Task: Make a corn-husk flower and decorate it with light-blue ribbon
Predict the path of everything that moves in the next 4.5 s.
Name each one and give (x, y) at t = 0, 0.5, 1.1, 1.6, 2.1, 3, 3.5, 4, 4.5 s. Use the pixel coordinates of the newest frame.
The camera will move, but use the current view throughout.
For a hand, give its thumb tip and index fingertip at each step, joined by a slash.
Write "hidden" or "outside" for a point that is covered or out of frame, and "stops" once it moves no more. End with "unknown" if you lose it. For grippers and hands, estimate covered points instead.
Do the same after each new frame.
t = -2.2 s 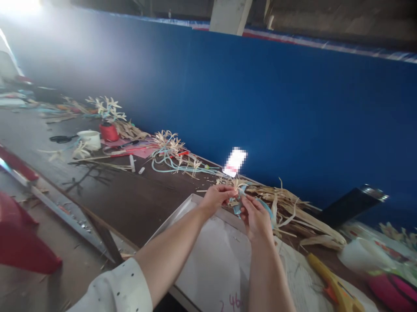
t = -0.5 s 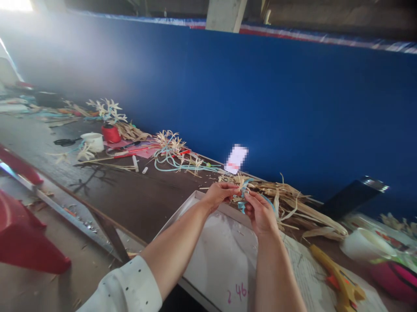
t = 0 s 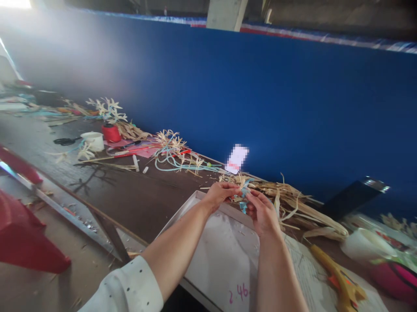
yellow hot glue gun: (338, 279) (338, 279) (338, 279) (338, 279) (353, 286) hidden (284, 223) (273, 218) (263, 211)
left hand: (241, 190)/(240, 188) (240, 188)/(239, 187) (242, 189)/(240, 190) (243, 192)/(241, 191) (245, 192)/(242, 192) (245, 192)/(243, 192) stops
right hand: (248, 193)/(247, 190) (250, 194)/(250, 189) (321, 206)/(322, 199) (390, 310)/outside (335, 285)/outside (323, 271)/(327, 289) (289, 247)/(292, 259) (278, 236)/(276, 241) (270, 231)/(270, 237)

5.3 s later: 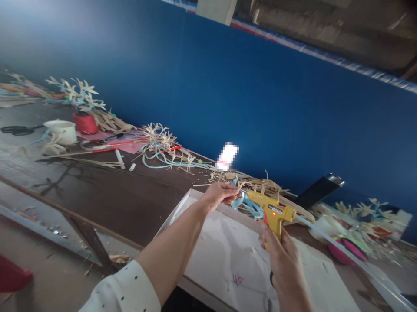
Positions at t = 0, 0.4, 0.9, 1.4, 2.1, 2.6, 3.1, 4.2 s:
yellow hot glue gun: (274, 211) (274, 211) (277, 212) (275, 212) (273, 211) (280, 212) (294, 222) (308, 256)
right hand: (262, 222)/(262, 231) (261, 222)/(263, 233) (263, 223)/(262, 227) (263, 225)/(261, 230) (261, 224)/(262, 235) (266, 224)/(265, 231) (282, 234)/(282, 242) (304, 261)/(306, 272)

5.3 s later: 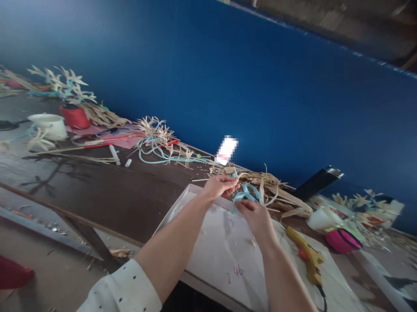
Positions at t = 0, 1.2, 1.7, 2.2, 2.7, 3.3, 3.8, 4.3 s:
right hand: (236, 203)/(237, 205) (252, 183)/(251, 184) (251, 184)/(251, 185) (254, 185)/(249, 187) stops

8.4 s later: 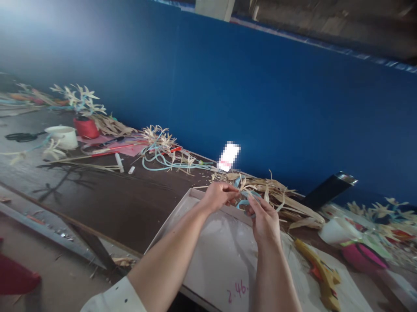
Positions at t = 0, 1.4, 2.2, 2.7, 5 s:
left hand: (244, 194)/(240, 192) (247, 195)/(238, 178) (246, 197)/(242, 188) (246, 198)/(244, 193) (243, 196)/(240, 197)

